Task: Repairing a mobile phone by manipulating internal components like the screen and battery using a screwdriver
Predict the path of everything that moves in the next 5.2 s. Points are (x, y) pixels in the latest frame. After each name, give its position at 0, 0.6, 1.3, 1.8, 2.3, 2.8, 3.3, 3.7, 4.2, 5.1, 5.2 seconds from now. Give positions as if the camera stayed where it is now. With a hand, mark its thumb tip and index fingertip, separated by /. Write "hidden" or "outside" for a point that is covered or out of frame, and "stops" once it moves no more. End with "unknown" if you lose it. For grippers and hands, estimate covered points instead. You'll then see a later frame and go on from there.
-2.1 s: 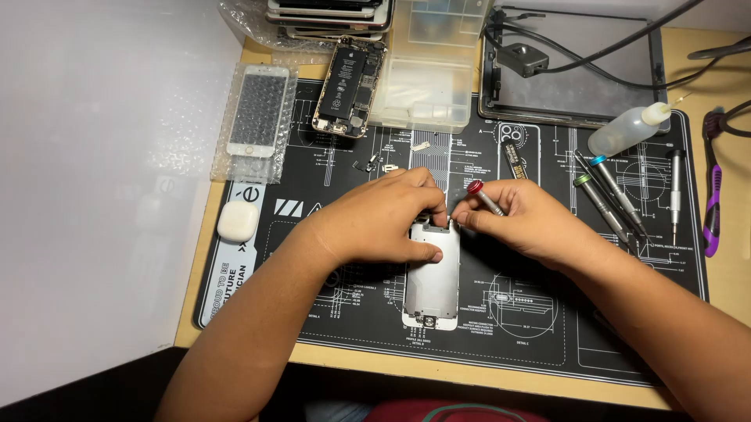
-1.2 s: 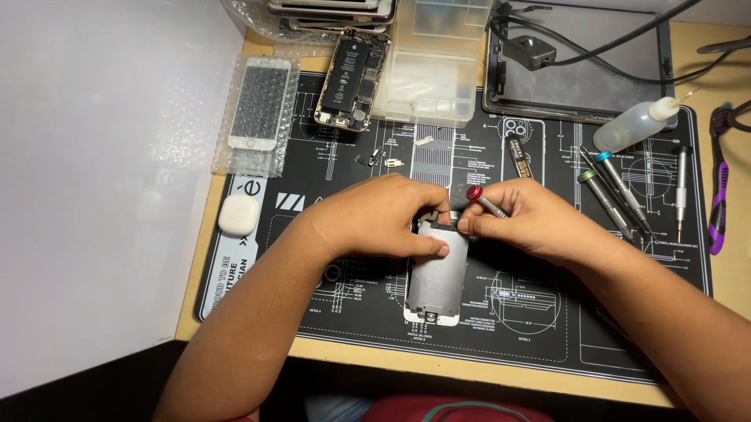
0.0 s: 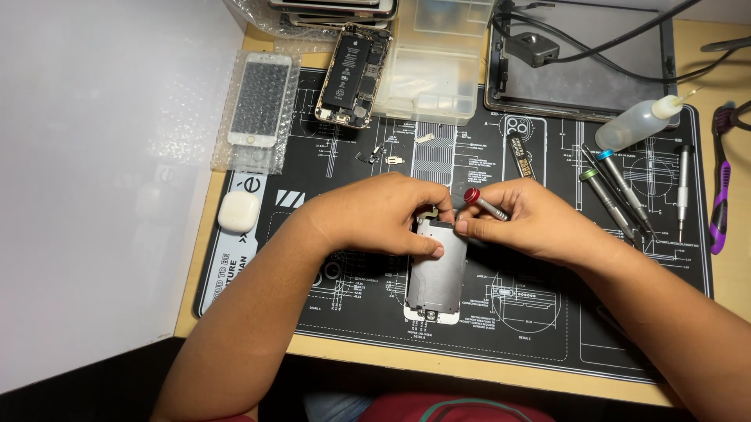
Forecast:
white phone screen assembly: (437, 267) (435, 267) (436, 267) (437, 265) (435, 265) (435, 266) (448, 264) (449, 260) (472, 258) (485, 277) (488, 275)
metal screen backplate: (438, 268) (436, 269) (437, 268) (438, 268) (436, 267) (436, 268) (450, 262) (461, 255) (467, 263) (480, 278) (482, 277)
red-capped screwdriver: (492, 209) (490, 210) (487, 215) (485, 218) (487, 209) (488, 210) (488, 211) (488, 210) (498, 202) (501, 224) (491, 218)
left hand: (440, 252)/(438, 223) (431, 256)/(423, 218) (430, 260)/(425, 224) (419, 266)/(408, 246) (416, 266)/(404, 241) (424, 258)/(404, 240) (486, 261)/(407, 244) (475, 272)/(417, 244) (461, 301)/(441, 250) (465, 295)/(474, 227) (466, 293)/(482, 222)
right hand: (453, 227)/(456, 229) (451, 234)/(455, 216) (446, 239)/(450, 232) (453, 237)/(453, 236) (460, 224)/(465, 216) (460, 225)/(461, 211) (461, 217)/(463, 208) (462, 213)/(477, 226) (476, 212)/(495, 229) (478, 236)/(497, 250) (482, 234)/(486, 249)

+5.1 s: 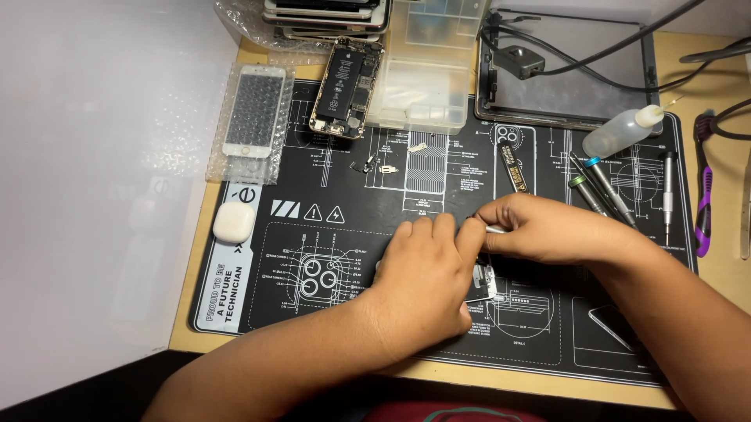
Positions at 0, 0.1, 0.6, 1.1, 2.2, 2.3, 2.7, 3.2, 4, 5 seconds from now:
white phone screen assembly: (479, 282) (481, 280) (456, 254) (453, 193) (453, 190) (460, 198) (464, 192) (469, 188) (465, 201) (464, 205)
metal screen backplate: (474, 284) (476, 282) (455, 254) (451, 191) (453, 192) (460, 200) (463, 194) (467, 191) (464, 202) (464, 208)
red-capped screwdriver: (494, 230) (484, 224) (489, 212) (506, 185) (505, 203) (517, 195) (524, 192) (533, 194) (530, 168) (525, 174)
left hand: (460, 301)/(467, 233) (461, 298)/(475, 228) (429, 278)/(439, 228) (429, 219)/(454, 127) (452, 170)/(451, 140) (461, 173)/(464, 138) (463, 180)/(444, 128) (474, 180)/(467, 140) (471, 190)/(480, 145) (478, 184)/(490, 168)
right hand: (471, 242)/(490, 255) (475, 240)/(479, 254) (475, 223)/(491, 235) (479, 199)/(476, 209) (480, 201)/(477, 205) (498, 194)/(480, 202) (500, 191)/(495, 183) (510, 188)/(504, 178) (518, 172)/(497, 171) (512, 184)/(490, 170)

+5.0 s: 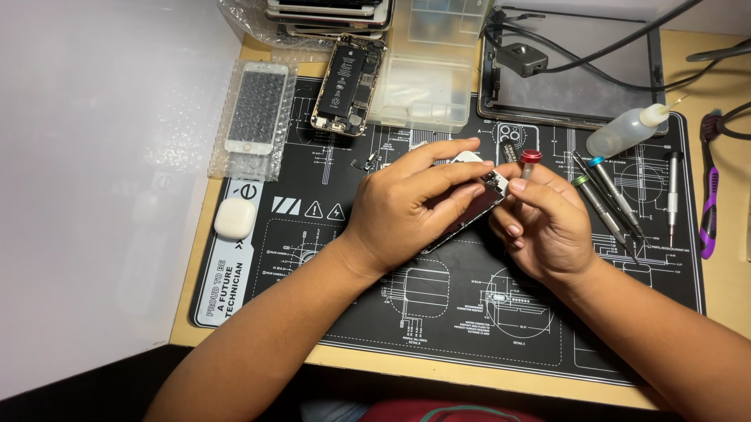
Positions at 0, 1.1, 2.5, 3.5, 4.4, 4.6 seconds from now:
white phone screen assembly: (465, 204) (461, 204) (450, 198) (448, 197) (453, 201) (457, 202)
metal screen backplate: (465, 206) (463, 209) (444, 199) (441, 205) (421, 210) (427, 212)
left hand: (479, 183)/(491, 166) (478, 184)/(488, 172) (469, 187)/(473, 180) (458, 172)/(450, 137) (435, 180)/(425, 176) (437, 178)/(420, 169)
right hand: (513, 183)/(492, 169) (509, 191)/(485, 175) (499, 185)/(488, 175) (494, 177)/(485, 168) stops

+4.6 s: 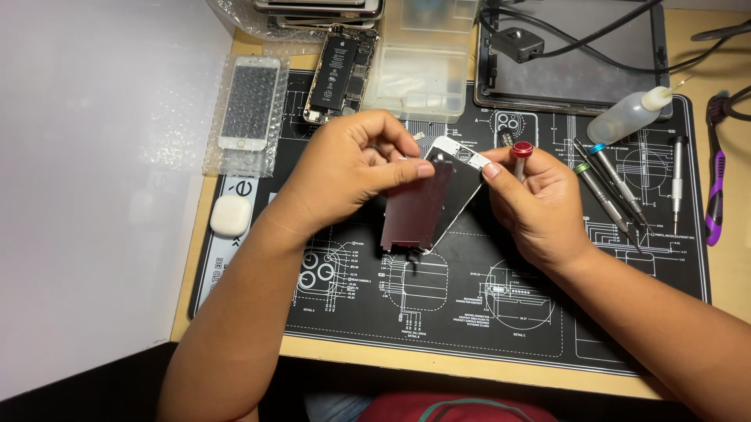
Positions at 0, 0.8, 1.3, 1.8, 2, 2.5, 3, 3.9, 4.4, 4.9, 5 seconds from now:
white phone screen assembly: (452, 195) (432, 197) (431, 199) (432, 200) (432, 201) (448, 188) (395, 150) (252, 90) (243, 103) stops
metal screen backplate: (417, 205) (256, 135) (278, 165) (290, 171) (283, 165) stops
open phone body with battery: (340, 76) (340, 76) (340, 76) (340, 76) (340, 76) (340, 76) (340, 76) (340, 76) (341, 75) (328, 65) (341, 63)
red-capped screwdriver: (520, 170) (514, 169) (512, 169) (513, 173) (521, 175) (527, 179) (512, 178) (470, 220) (462, 223) (464, 222) (476, 215)
left hand: (429, 171)/(412, 162) (253, 73)/(242, 86) (283, 117)/(277, 117) (291, 127)/(274, 120) (295, 106)/(277, 109) (453, 240)/(420, 179) (418, 186)/(375, 150) (267, 108)/(222, 86) (377, 107)/(310, 62) (351, 116)/(295, 54) (356, 125)/(307, 53)
right hand: (486, 166)/(478, 162) (484, 166)/(473, 162) (476, 166)/(474, 158) (473, 163)/(473, 150) (475, 165)/(478, 156) (488, 174)/(486, 174) (494, 170)/(477, 167) (437, 215)/(433, 219) (437, 226)/(428, 224) (439, 224)/(434, 225) (450, 212)/(472, 231)

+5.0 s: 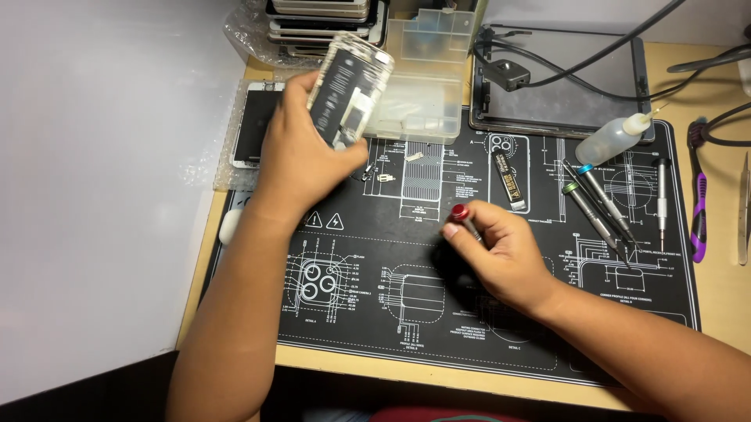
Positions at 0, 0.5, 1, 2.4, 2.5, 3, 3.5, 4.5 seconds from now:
open phone body with battery: (349, 91) (424, 223) (422, 238) (420, 237) (418, 240) (421, 253) stops
red-capped screwdriver: (473, 230) (508, 199) (504, 205) (487, 219) (479, 220) (467, 228) stops
left hand: (361, 146)/(317, 81) (391, 266)/(429, 196) (405, 235)/(410, 222) (392, 266)/(412, 199) (389, 269)/(401, 207) (393, 256)/(386, 229) (388, 254)/(383, 226) (387, 278)/(380, 248)
right hand: (448, 227)/(469, 246) (475, 191)/(472, 193) (470, 201)/(465, 191) (458, 215)/(445, 225) (456, 223)/(446, 226) (458, 231)/(448, 233) (460, 236)/(459, 242) (446, 239)/(445, 255)

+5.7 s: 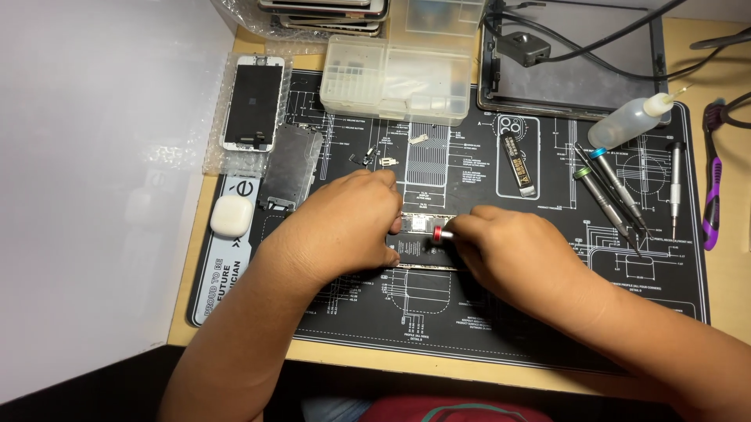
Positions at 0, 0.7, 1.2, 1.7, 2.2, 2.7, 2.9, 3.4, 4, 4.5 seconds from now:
red-capped screwdriver: (452, 236) (455, 243) (453, 241) (443, 239) (448, 215) (549, 187) (560, 179) (554, 182) (559, 190) (559, 190)
right hand: (466, 247)/(461, 236) (468, 247)/(465, 231) (477, 234)/(456, 229) (463, 249)/(442, 227) (459, 226)/(453, 218) (557, 211)/(556, 196) (560, 193)/(561, 175) (539, 174)/(549, 157) (629, 182)/(631, 174) (600, 198)/(618, 197)

